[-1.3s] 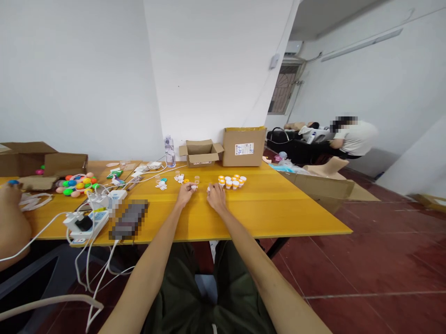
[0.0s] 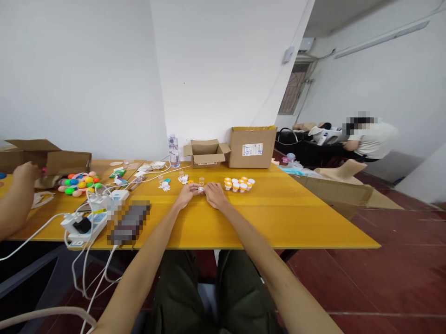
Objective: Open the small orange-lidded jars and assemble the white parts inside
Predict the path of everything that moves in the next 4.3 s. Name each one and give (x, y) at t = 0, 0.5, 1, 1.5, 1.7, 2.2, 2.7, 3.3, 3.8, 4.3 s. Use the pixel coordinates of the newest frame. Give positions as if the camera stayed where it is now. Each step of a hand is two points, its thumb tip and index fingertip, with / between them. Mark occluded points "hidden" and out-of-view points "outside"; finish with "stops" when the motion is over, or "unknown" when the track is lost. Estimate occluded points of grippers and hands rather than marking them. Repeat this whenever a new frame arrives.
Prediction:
right hand: (205, 191)/(202, 192) (203, 190)/(203, 194) (205, 187)/(204, 195) (206, 189)/(205, 198) stops

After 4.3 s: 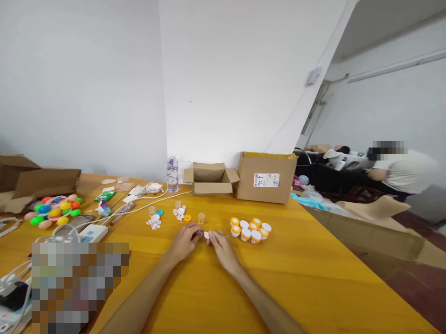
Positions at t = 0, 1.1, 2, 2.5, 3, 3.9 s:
left hand: (201, 235)/(205, 239) (207, 230)/(205, 238) (208, 236)/(207, 233) (209, 240)/(208, 236) (210, 241)/(211, 239) (208, 238)/(210, 237)
right hand: (208, 231)/(207, 246) (206, 233)/(205, 238) (205, 234)/(200, 239) (205, 233)/(202, 241) (206, 234)/(207, 246) (208, 231)/(209, 249)

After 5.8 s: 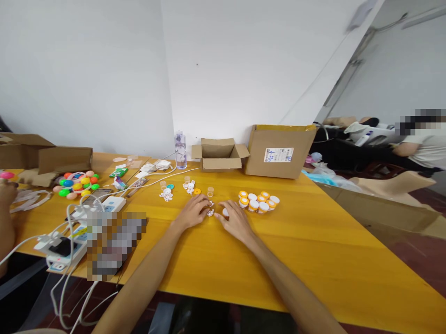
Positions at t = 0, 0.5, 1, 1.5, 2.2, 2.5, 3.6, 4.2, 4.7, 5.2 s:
round white plastic insert: (226, 212) (226, 212) (226, 212) (226, 212) (221, 217) (217, 218) (218, 210) stops
left hand: (207, 210)/(213, 210) (212, 212)/(215, 208) (210, 209)/(215, 209) (212, 209)/(215, 209) (207, 208)/(216, 208) (207, 207)/(215, 208) (216, 218)/(218, 210) stops

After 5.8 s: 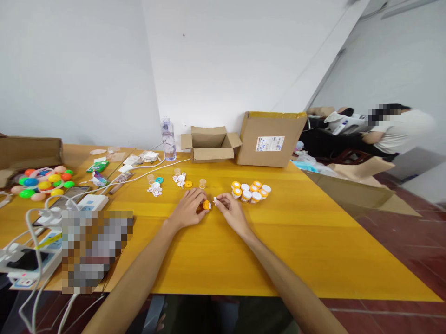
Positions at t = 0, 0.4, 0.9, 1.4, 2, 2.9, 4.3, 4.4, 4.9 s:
orange jar lid: (206, 205) (206, 205) (206, 204) (206, 203) (207, 204) (204, 197) (193, 194) (193, 195) hidden
left hand: (205, 209)/(208, 205) (205, 209)/(208, 205) (204, 208)/(207, 203) (204, 207)/(207, 203) (205, 208)/(208, 205) (204, 201)/(205, 196) (193, 196)/(195, 197) (193, 197)/(194, 197) (198, 202)/(203, 201)
right hand: (214, 200)/(216, 202) (213, 204)/(212, 198) (213, 206)/(212, 203) (212, 207)/(211, 204) (212, 207)/(204, 206) (213, 207)/(208, 206) stops

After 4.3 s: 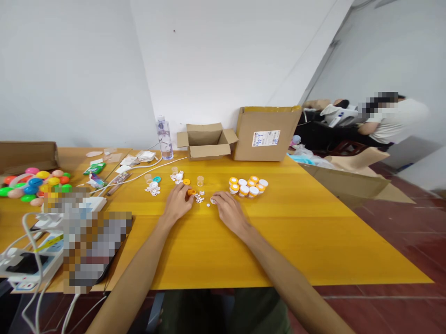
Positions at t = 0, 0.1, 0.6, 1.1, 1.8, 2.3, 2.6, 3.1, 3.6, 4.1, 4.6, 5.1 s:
left hand: (191, 194)/(193, 194) (191, 195)/(193, 195) (197, 199)/(201, 199) (200, 201)/(202, 201) (199, 200)/(200, 201) (199, 199)/(201, 198) (203, 205)/(208, 205) (209, 209)/(213, 207) (206, 207)/(211, 207) (205, 209)/(213, 211) (203, 204)/(211, 204) (195, 198)/(203, 193)

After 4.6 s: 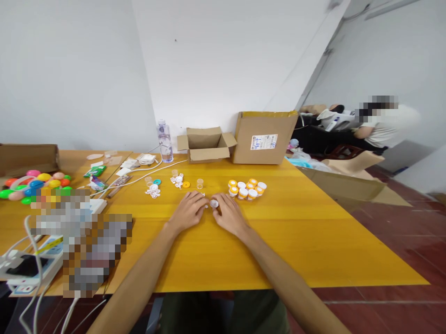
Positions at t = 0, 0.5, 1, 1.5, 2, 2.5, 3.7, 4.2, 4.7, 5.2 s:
left hand: (202, 207)/(211, 207) (195, 201)/(203, 195) (197, 202)/(204, 201) (198, 201)/(203, 203) (205, 204)/(211, 200) (206, 202)/(209, 203) (203, 198)/(202, 203) (206, 203)/(206, 207) (204, 211)/(217, 213) (209, 206)/(211, 203)
right hand: (216, 208)/(209, 202) (214, 204)/(209, 202) (217, 199)/(213, 198) (217, 197)/(214, 199) (212, 201)/(209, 200) (211, 201)/(207, 201) (214, 201)/(212, 206) (215, 198)/(212, 203) stops

